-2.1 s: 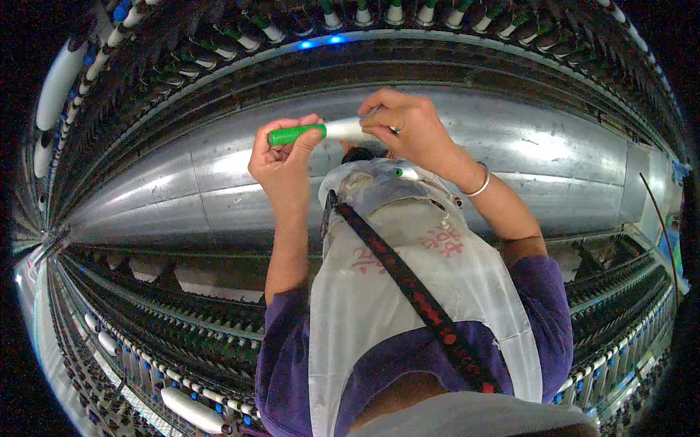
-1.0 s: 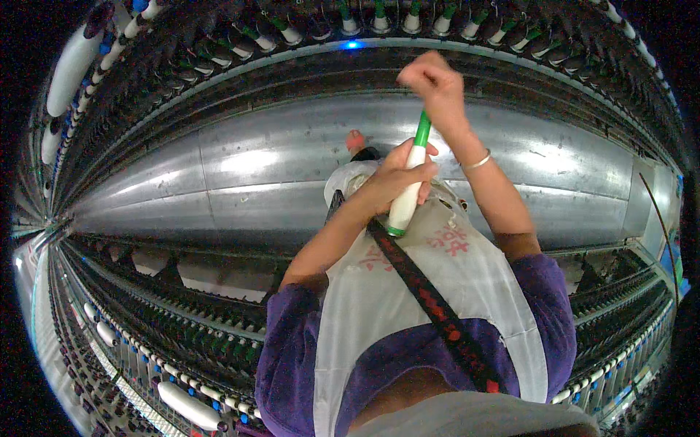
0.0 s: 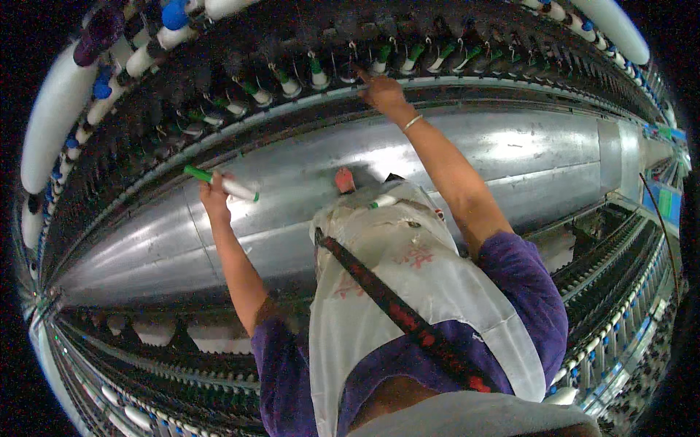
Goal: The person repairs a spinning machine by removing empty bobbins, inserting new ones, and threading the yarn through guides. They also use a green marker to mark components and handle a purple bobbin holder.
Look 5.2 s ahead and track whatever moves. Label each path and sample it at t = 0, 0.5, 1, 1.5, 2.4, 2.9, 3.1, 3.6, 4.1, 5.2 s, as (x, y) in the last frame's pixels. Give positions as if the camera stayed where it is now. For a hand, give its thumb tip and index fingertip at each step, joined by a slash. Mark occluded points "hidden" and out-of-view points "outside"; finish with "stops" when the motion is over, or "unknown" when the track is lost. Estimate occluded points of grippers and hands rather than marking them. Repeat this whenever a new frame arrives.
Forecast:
green bobbin with white yarn: (224, 185) (266, 147) (349, 50) (349, 61) hidden hidden (385, 65) stops
green bobbin with white yarn: (381, 59) (381, 59) (381, 59) (381, 59) (381, 59) (381, 59) (381, 59) (381, 59) (393, 59) (466, 151)
left hand: (216, 175)/(218, 175) (257, 145)/(259, 143) (354, 53)/(347, 43) (359, 89)/(334, 58) (371, 40)/(376, 24) (377, 87)/(373, 61) (356, 175)/(359, 171) (368, 191)/(365, 195) (383, 56)/(363, 43) (386, 97)/(393, 97)
right hand: (360, 90)/(356, 74) (392, 95)/(393, 88) (411, 110)/(410, 112) (352, 6)/(345, 11) outside outside (375, 98)/(378, 94) (375, 160)/(377, 154) (430, 170)/(426, 160) (419, 131)/(416, 121)

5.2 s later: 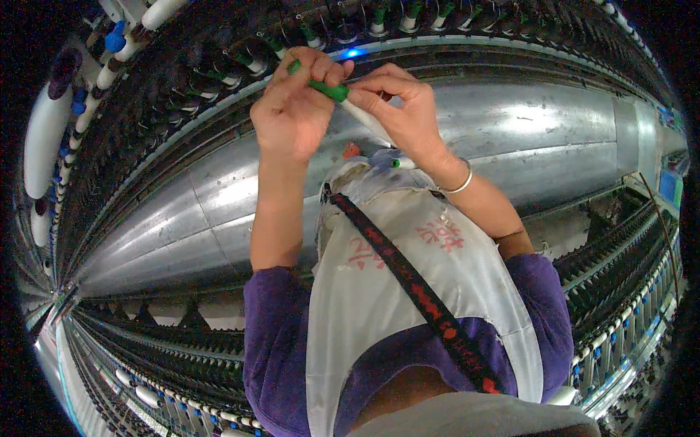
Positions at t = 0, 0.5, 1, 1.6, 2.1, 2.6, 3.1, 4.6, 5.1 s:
green bobbin with white yarn: (346, 103) (379, 106) (364, 128) (242, 145) (245, 140) (316, 86) (338, 30) hidden hidden
left hand: (292, 66)/(305, 64) (304, 104)/(325, 102) (373, 132)/(361, 123) (219, 137)/(223, 137) (238, 129)/(233, 130) (314, 91)/(305, 82) (349, 37)/(340, 21) (360, 101)/(360, 79) outside
right hand: (355, 95)/(354, 85) (386, 72)/(376, 74) (415, 16)/(414, 16) (364, 62)/(365, 43) (367, 51)/(356, 38) (420, 59)/(416, 53) (416, 93)/(414, 93) (303, 53)/(306, 55) unknown

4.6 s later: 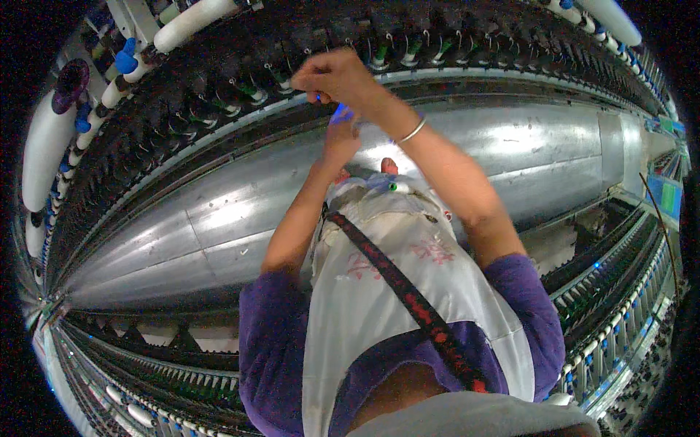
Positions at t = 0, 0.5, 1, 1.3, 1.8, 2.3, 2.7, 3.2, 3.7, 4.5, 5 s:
green bobbin with white yarn: (315, 68) (315, 68) (315, 68) (311, 67) (275, 67) (306, 144) (325, 130) (348, 169) (340, 186) (307, 148) (255, 186)
left hand: (357, 131)/(358, 110) (367, 34)/(342, 7) (375, 61)/(367, 33) (324, 80)/(300, 65) (264, 50)/(248, 52) (246, 114)/(253, 120) (308, 123)/(287, 105) (294, 128)/(307, 135) (348, 159)/(357, 184) (305, 118)/(322, 138) (265, 186)/(256, 179)

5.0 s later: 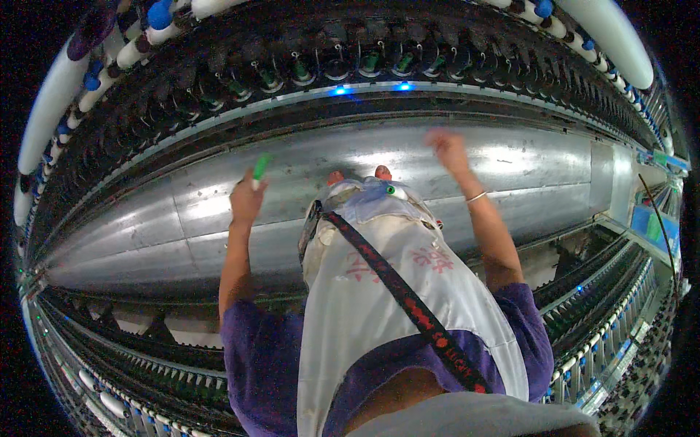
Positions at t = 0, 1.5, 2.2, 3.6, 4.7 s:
green bobbin with white yarn: (256, 178) (210, 162) (334, 55) hidden (339, 69)
left hand: (266, 179)/(256, 170) (202, 152)/(198, 150) (338, 57)/(330, 48) (349, 72)/(353, 47) (336, 113)/(337, 104)
right hand: (426, 142)/(423, 139) (350, 85)/(346, 74) (412, 114)/(411, 116) (358, 7)/(361, 6) (387, 110)/(361, 89)

